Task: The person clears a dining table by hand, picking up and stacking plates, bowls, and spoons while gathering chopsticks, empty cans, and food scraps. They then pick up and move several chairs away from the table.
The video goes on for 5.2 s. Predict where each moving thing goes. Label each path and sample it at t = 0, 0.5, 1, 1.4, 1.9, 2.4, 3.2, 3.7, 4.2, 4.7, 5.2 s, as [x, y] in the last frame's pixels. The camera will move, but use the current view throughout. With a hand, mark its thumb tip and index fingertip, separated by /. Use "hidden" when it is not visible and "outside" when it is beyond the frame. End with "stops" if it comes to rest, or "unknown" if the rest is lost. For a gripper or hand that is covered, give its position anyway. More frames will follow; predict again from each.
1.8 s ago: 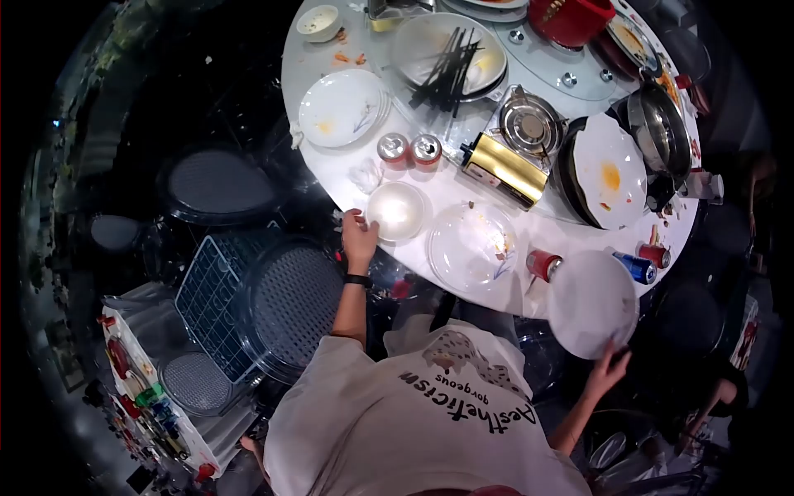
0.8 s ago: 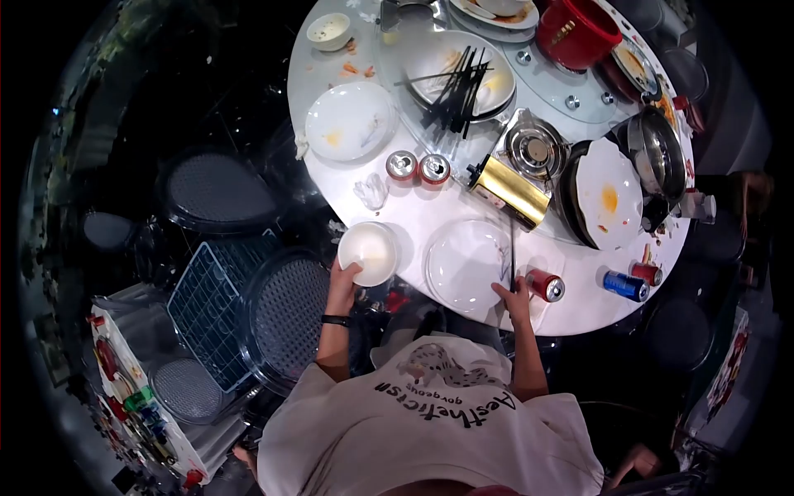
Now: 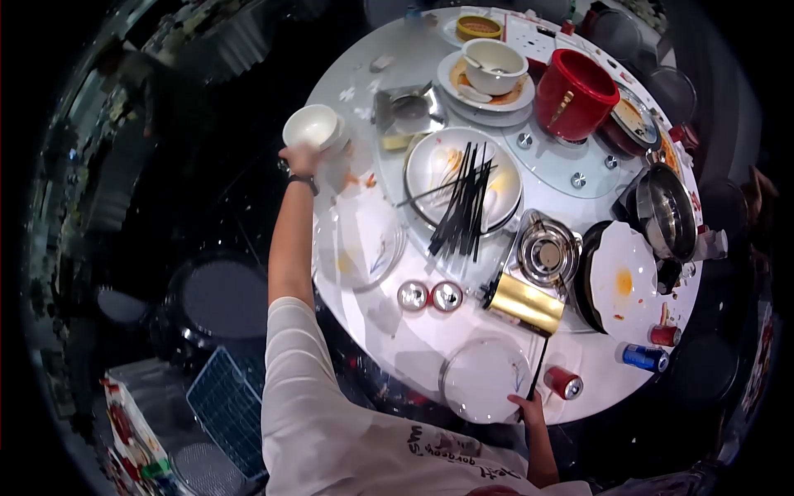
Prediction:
white plate with blue motif: [486, 379] [486, 379] [487, 379] [447, 386] [341, 250] [357, 248] [356, 227] stops
pair of black chopsticks: [540, 365] [538, 368] [538, 371] [525, 350] [496, 189] hidden hidden hidden hidden hidden hidden
left hand: [310, 144]/[298, 140] [315, 136]/[305, 139] [454, 382]/[450, 367] [412, 397]/[412, 365] [326, 276]/[318, 259] [342, 264]/[313, 261] [324, 307]/[311, 304] outside/[364, 492] outside/[267, 495] [265, 473]/[252, 459] [287, 477]/[259, 467]
right hand: [509, 397]/[515, 385] [510, 397]/[517, 389] [509, 400]/[515, 392] [485, 405]/[492, 385] [493, 223]/[499, 205] [472, 225]/[484, 209] [580, 438]/[584, 425] [542, 446]/[535, 441] [560, 459]/[555, 452] [481, 483]/[476, 479] [551, 430]/[580, 416]

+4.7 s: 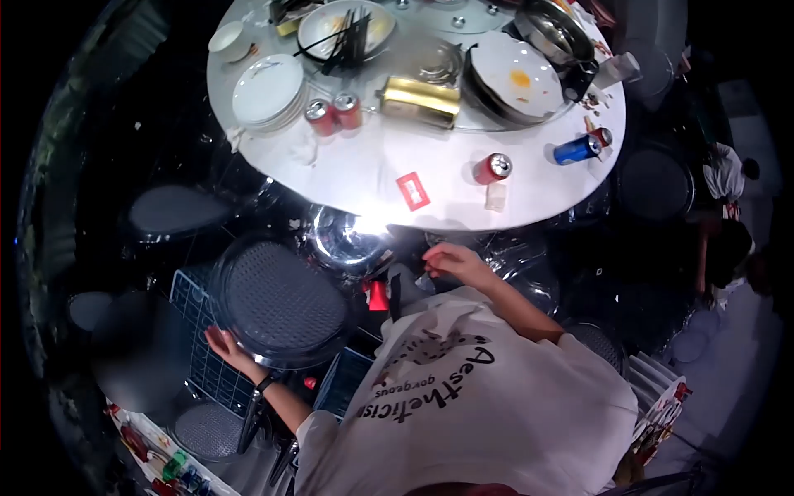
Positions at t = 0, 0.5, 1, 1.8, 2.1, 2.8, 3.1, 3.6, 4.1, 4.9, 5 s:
red drink can: [493, 169] [493, 169] [391, 137] [379, 137] [382, 135] [382, 135] [382, 135] [382, 135] [382, 135] hidden hidden
clear chair with oval back: [280, 301] [281, 299] [327, 290] [336, 243] [336, 243] [336, 243] [336, 243] [336, 243] [336, 243] hidden hidden
clear chair with oval back: [177, 208] [177, 208] [177, 208] [177, 208] [162, 212] [177, 145] [173, 145] [173, 145] [173, 145] hidden hidden
left hand: [219, 339]/[207, 334] [238, 332]/[212, 333] [301, 325]/[269, 330] [240, 287]/[221, 275] [139, 232]/[138, 235] [161, 150]/[157, 148] [142, 226]/[143, 226] [132, 187]/[139, 184] [142, 111]/[153, 111] [128, 98]/[128, 105] [124, 110]/[125, 117]
right hand: [433, 259]/[426, 258] [491, 198]/[514, 173] [395, 153]/[386, 123] [341, 183]/[333, 152] [380, 195]/[387, 166] [244, 182]/[237, 176] [257, 185]/[249, 175] [169, 179]/[170, 160] [151, 121]/[160, 117] [152, 47]/[156, 44] [143, 43]/[145, 41]

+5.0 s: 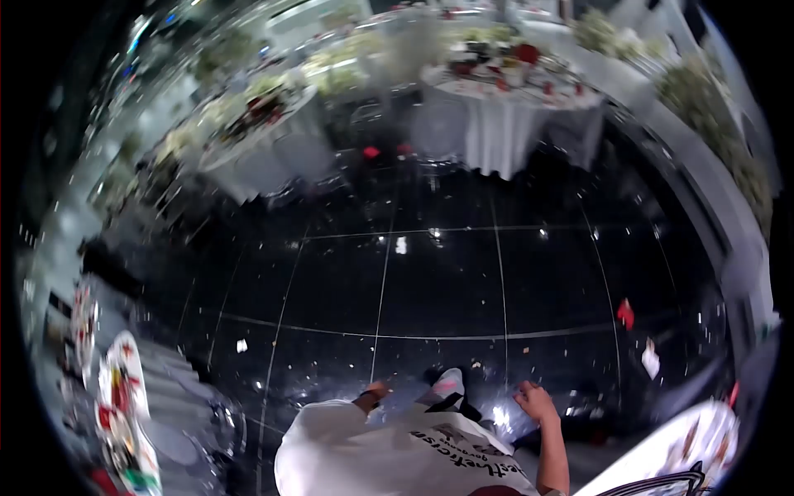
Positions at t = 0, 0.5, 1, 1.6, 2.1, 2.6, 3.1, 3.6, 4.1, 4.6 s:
bunch of black chopsticks: hidden hidden hidden [588, 83] [588, 83] [588, 83] [580, 78] [581, 73] stops
white ceramic spoon: hidden hidden hidden hidden hidden hidden hidden [588, 77] [582, 77] [567, 65]
left hand: [401, 380]/[392, 378] [445, 265]/[441, 269] [568, 149]/[567, 151] [610, 119]/[607, 121] [636, 97]/[635, 98] [605, 85]/[604, 86] [592, 76]/[591, 78] [591, 75]/[590, 76] [586, 81]/[583, 81] [570, 69]/[569, 70]
right hand: [518, 397]/[523, 388] [571, 264]/[574, 263] [624, 225]/[626, 229] [643, 150]/[644, 152] [650, 129]/[650, 131] [605, 86]/[604, 84] [590, 83]/[588, 81] [590, 75]/[589, 75] [592, 70]/[592, 72] [586, 68]/[587, 70]

